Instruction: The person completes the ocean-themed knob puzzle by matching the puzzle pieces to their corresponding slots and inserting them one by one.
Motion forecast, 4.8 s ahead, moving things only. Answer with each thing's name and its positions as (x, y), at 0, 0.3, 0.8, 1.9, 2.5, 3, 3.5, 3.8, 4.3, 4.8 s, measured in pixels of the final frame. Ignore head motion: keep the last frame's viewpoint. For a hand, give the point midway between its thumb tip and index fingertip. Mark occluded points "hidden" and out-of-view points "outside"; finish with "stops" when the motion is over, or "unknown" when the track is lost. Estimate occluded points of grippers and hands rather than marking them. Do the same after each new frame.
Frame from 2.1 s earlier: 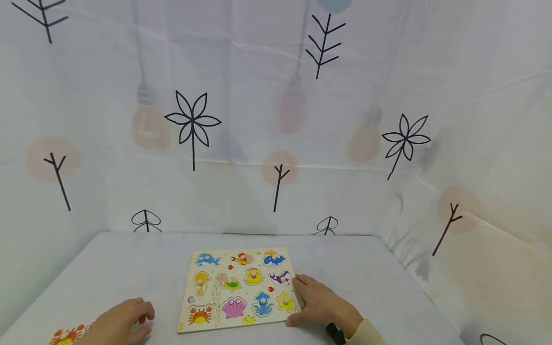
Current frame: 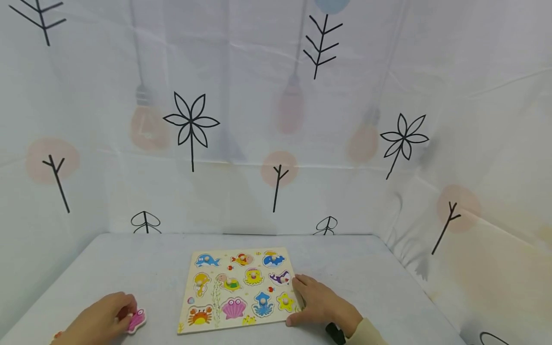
pink shell puzzle piece: (132, 321) (157, 314) (191, 309) (234, 307) stops
left hand: (137, 321) (164, 315) (197, 309) (239, 306) (243, 306) (240, 303) (241, 303) (243, 305) stops

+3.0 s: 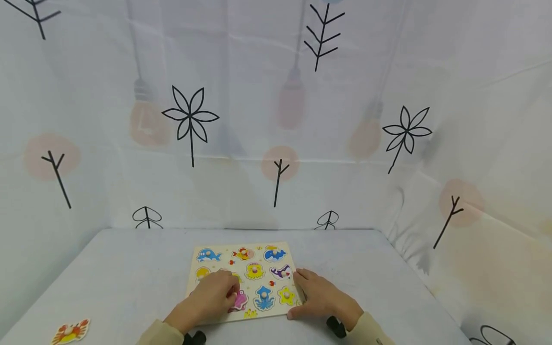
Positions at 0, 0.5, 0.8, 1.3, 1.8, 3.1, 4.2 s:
left hand: (241, 298) (242, 298) (244, 300) (242, 302) (244, 303) (147, 320) (94, 328)

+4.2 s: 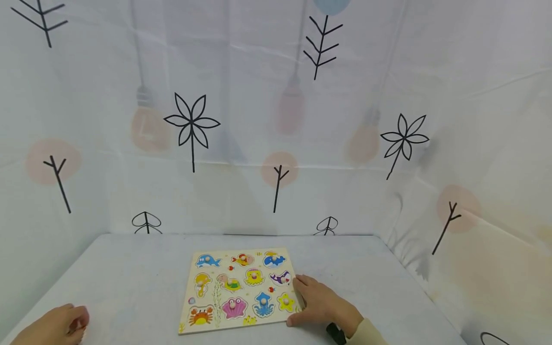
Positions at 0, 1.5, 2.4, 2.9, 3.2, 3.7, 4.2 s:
orange crab puzzle piece: hidden (89, 330) (170, 309) (202, 312) stops
left hand: (91, 334) (99, 337) (177, 313) (204, 314) (209, 315) stops

